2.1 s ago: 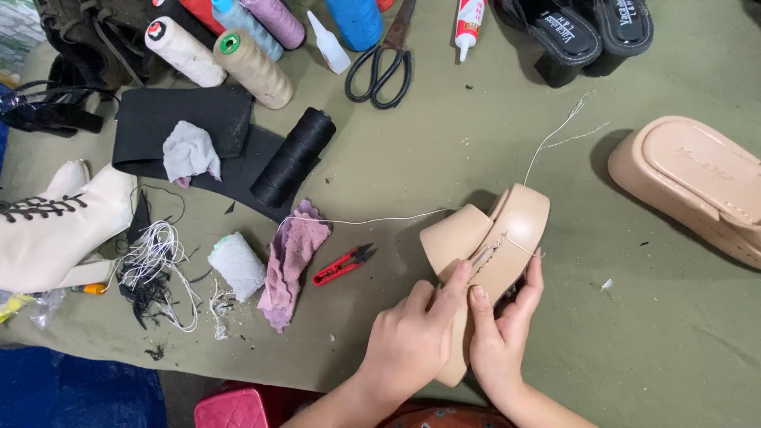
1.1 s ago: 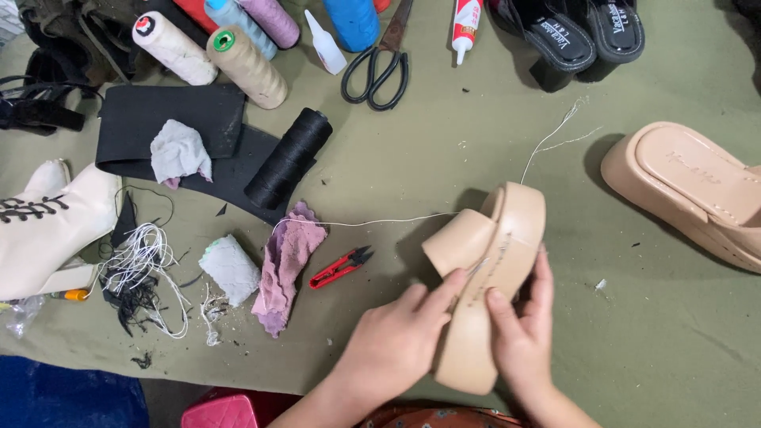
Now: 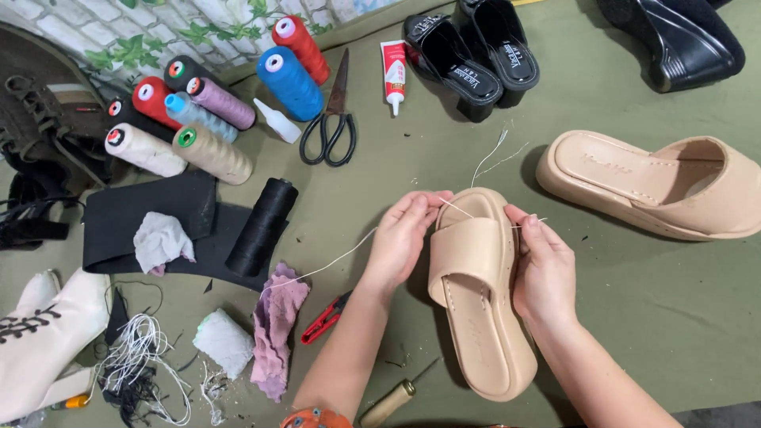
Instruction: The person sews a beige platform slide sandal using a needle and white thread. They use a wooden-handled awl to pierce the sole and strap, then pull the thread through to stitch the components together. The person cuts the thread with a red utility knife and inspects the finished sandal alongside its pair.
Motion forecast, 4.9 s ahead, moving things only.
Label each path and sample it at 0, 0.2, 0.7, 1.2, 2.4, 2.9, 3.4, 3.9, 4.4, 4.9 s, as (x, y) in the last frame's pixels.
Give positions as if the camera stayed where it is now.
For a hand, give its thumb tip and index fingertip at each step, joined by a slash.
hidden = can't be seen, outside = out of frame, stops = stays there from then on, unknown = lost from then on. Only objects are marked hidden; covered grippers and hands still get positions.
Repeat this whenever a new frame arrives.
beige platform slide sandal: (482, 289) (471, 289) (469, 282) (469, 285) (487, 358) (458, 371) (522, 333) (472, 328) (478, 327) (467, 311)
white sewing thread: (452, 206) (363, 226) (362, 225) (357, 231) (446, 351) (399, 319) (348, 284) (353, 331) (358, 319) (372, 290)
left hand: (424, 196)/(441, 194) (433, 194)/(430, 170) (409, 190)/(409, 183) (403, 197)/(401, 190) (324, 386)/(344, 400) (270, 277)/(292, 284) (155, 279)/(145, 250) (159, 359)/(146, 332) (148, 331)/(136, 312) (379, 386)/(370, 337)
right hand: (529, 219)/(514, 209) (519, 217)/(506, 207) (520, 216)/(491, 228) (518, 215)/(496, 235) (505, 249)/(474, 264) (463, 268)/(440, 284) (488, 250)/(498, 253) (505, 228)/(479, 241) (524, 227)/(496, 241) (498, 217)/(473, 230)

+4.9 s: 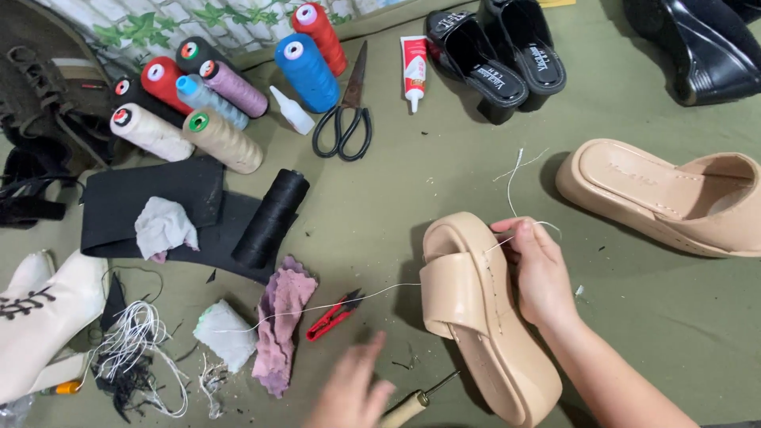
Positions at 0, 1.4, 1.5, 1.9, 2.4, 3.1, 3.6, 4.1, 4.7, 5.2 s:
beige platform slide sandal: (485, 315) (492, 362) (490, 360) (485, 351) (481, 345) (463, 377) (472, 383) (519, 379) (467, 390) (456, 375)
wooden-handled awl: (408, 408) (375, 364) (382, 350) (380, 320) (422, 296) outside (409, 412) (378, 376) (400, 354) (387, 322)
white sewing thread: (386, 289) (332, 332) (332, 332) (332, 332) (332, 332) (332, 332) (332, 332) (332, 332) (332, 332) (352, 309)
left hand: (387, 386)/(380, 336) (377, 379)/(381, 342) (392, 362)/(384, 325) (388, 331)/(385, 304) (440, 310)/(428, 293) outside/(389, 419) (410, 425)/(399, 408) (385, 384)/(378, 372) (411, 360)/(420, 320) (390, 333)/(407, 300)
right hand: (523, 221)/(495, 232) (480, 380)/(487, 340) (484, 374)/(489, 349) (483, 362)/(490, 351) (502, 353)/(506, 328) (503, 419)/(484, 395) (525, 427)/(505, 402) (587, 414)/(568, 383) outside (477, 326)/(463, 307)

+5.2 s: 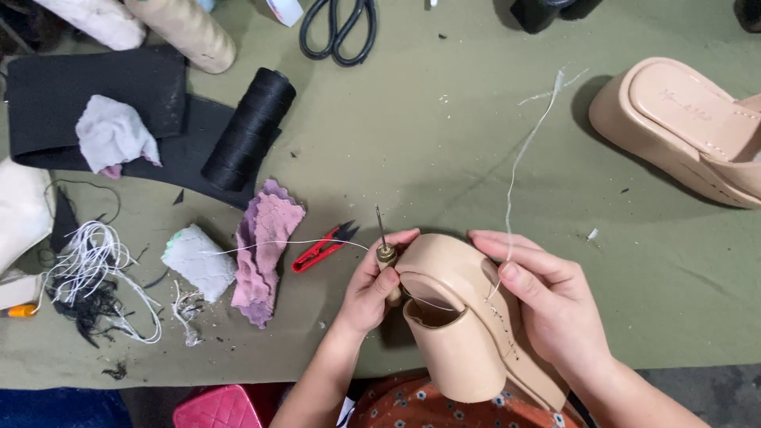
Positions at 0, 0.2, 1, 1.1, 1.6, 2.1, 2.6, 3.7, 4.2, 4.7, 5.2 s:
beige platform slide sandal: (466, 319) (462, 313) (470, 291) (464, 286) (468, 276) (511, 320) (537, 315) (534, 335) stops
wooden-handled awl: (388, 258) (384, 253) (336, 258) (370, 248) (327, 257) (330, 267) (333, 247) (468, 332) (470, 333) (469, 326) (449, 328)
white sewing thread: (345, 243) (340, 240) (402, 254) (337, 239) (410, 273) (479, 322) (450, 282) (621, 299) (622, 300) (619, 298) (625, 294)
left hand: (392, 271)/(410, 235) (389, 266)/(408, 232) (364, 261)/(369, 261) (395, 258)/(403, 224) (357, 270)/(358, 274) (366, 301)/(368, 314) (364, 243)/(362, 220) (505, 355)/(421, 339) (504, 354)/(421, 338) (493, 351)/(424, 327) (484, 367)/(404, 332)
right hand: (500, 268)/(483, 246) (514, 269)/(494, 273) (543, 246)/(517, 246) (535, 244)/(508, 238) (475, 324)/(518, 210) (547, 355)/(641, 256) (565, 349)/(674, 261) (561, 377)/(678, 270) (561, 378)/(677, 272) (559, 384)/(672, 269) (562, 381)/(682, 267)

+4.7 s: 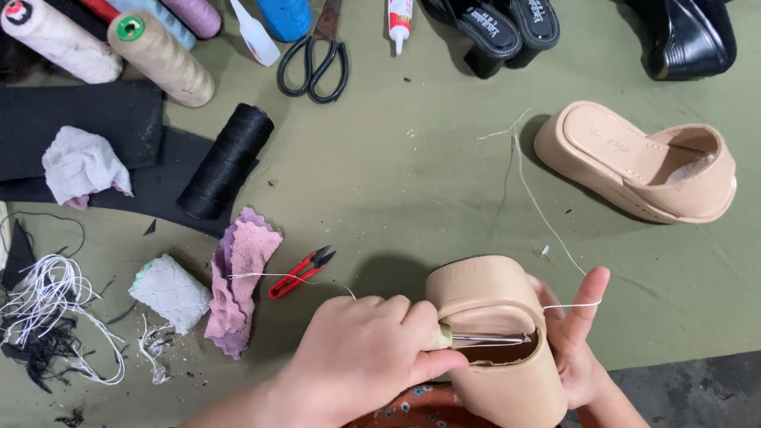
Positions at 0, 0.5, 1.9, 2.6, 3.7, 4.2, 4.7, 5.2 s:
beige platform slide sandal: (497, 341) (498, 339) (485, 335) (479, 321) (475, 317) (469, 321) (516, 306) (525, 307)
wooden-handled awl: (440, 338) (422, 340) (417, 331) (373, 302) (435, 313) (401, 308) outside (335, 307)
white sewing thread: (568, 307) (573, 303) (562, 303) (447, 304) (468, 296) (464, 302) (326, 298) (422, 278)
left hand: (463, 360)/(400, 341) (455, 375)/(382, 347) (444, 354)/(386, 336) (375, 316)/(361, 300) (409, 316)/(440, 296) (420, 315)/(425, 312) (77, 297)/(55, 280) (341, 323)/(333, 306)
right hand: (522, 387)/(605, 278) (524, 384)/(612, 276) (505, 390)/(600, 275) (501, 376)/(591, 261) (488, 360)/(580, 250) (488, 362)/(577, 250) (542, 349)/(640, 245) (553, 348)/(641, 247)

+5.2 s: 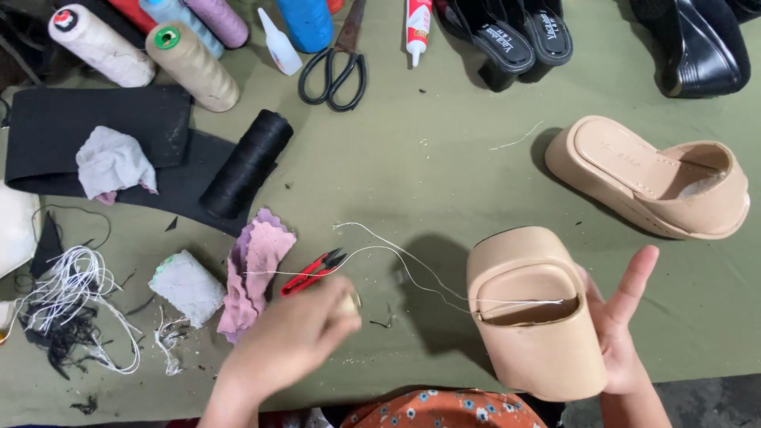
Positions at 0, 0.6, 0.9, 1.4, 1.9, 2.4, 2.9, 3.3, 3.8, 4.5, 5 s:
beige platform slide sandal: (535, 313) (479, 262) (474, 282) (487, 309) (485, 328) (486, 314) (529, 318) (554, 288) (461, 193) (422, 170) (422, 170)
wooden-handled awl: (348, 304) (365, 294) stops
white sewing thread: (434, 279) (432, 253) (444, 257) (482, 308) (463, 313) (534, 175) (430, 203) (476, 257) (344, 295) (430, 327) (440, 306)
left hand: (354, 320)/(347, 304) (404, 205)/(434, 184) (409, 164)/(439, 187) (430, 261)/(447, 224) (404, 264)/(399, 299) (455, 87)/(482, 36) (504, 249)/(503, 276) (428, 244)/(434, 246) (324, 286)/(322, 299) outside (397, 248)/(409, 253)
right hand: (562, 354)/(652, 257) (486, 300)/(616, 263) (485, 324)/(607, 271) (503, 357)/(629, 281) (506, 388)/(614, 301) (521, 359)/(584, 263) (569, 322)/(520, 242) (554, 264)/(519, 268) (443, 171)/(416, 201) (408, 253)/(411, 267) (417, 259)/(415, 253)

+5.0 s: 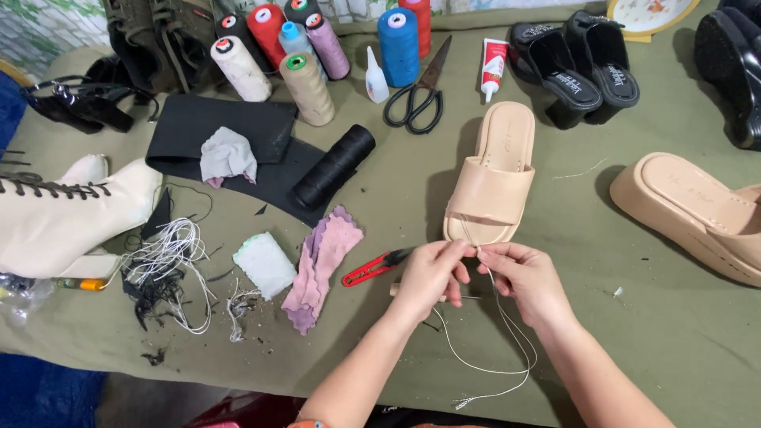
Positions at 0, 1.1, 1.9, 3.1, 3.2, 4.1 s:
white sewing thread: (499, 303) (479, 295) (495, 309) (470, 293) (471, 293) (465, 219)
left hand: (464, 241)/(472, 250) (488, 354)/(485, 367) (473, 304)/(477, 294) (460, 330)/(446, 338) (462, 332)/(445, 342) (432, 185)/(429, 150)
right hand: (481, 254)/(479, 251) (480, 271)/(468, 261) (477, 251)/(469, 245) (484, 271)/(460, 263) (489, 274)/(461, 264) (479, 254)/(474, 267)

